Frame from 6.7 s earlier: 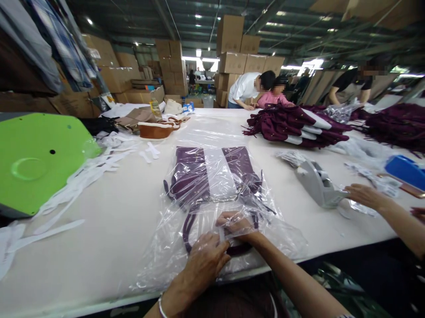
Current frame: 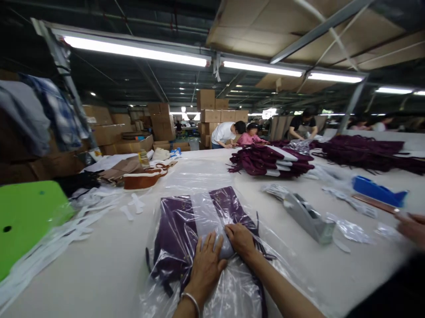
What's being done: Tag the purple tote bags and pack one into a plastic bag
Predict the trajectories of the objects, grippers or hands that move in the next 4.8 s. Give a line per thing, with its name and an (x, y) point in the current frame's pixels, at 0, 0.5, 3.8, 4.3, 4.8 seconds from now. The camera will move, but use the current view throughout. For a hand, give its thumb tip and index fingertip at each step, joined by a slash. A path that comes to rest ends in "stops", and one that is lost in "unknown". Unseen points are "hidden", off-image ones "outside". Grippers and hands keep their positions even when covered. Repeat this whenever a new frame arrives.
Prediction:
clear plastic bag: (214, 254) (212, 265) stops
left hand: (224, 259)/(223, 236) (204, 260)/(205, 241) unknown
right hand: (228, 226)/(226, 228) (226, 235)/(227, 224) (219, 244)/(223, 226) (219, 243)/(223, 226) (222, 246)/(224, 226)

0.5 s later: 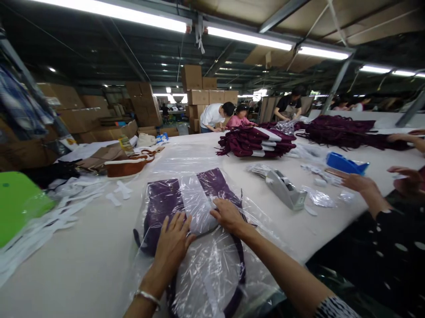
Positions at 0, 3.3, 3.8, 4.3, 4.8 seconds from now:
right hand: (211, 212)/(212, 203) (205, 220)/(209, 205) (205, 220)/(209, 205) (207, 222)/(209, 204) outside

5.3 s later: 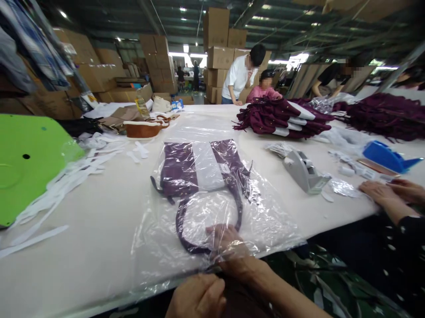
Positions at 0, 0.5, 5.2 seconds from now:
left hand: (212, 290)/(219, 278) (197, 250)/(205, 243) (157, 244)/(154, 227)

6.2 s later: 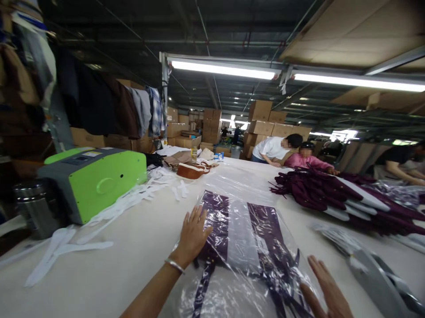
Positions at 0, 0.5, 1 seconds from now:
clear plastic bag: (241, 265) (238, 258) (237, 250)
left hand: (208, 227)/(204, 212) (214, 238)/(211, 224) (212, 239)/(216, 227)
right hand: (298, 279)/(304, 253) (270, 271)/(268, 255) (271, 267)/(273, 252)

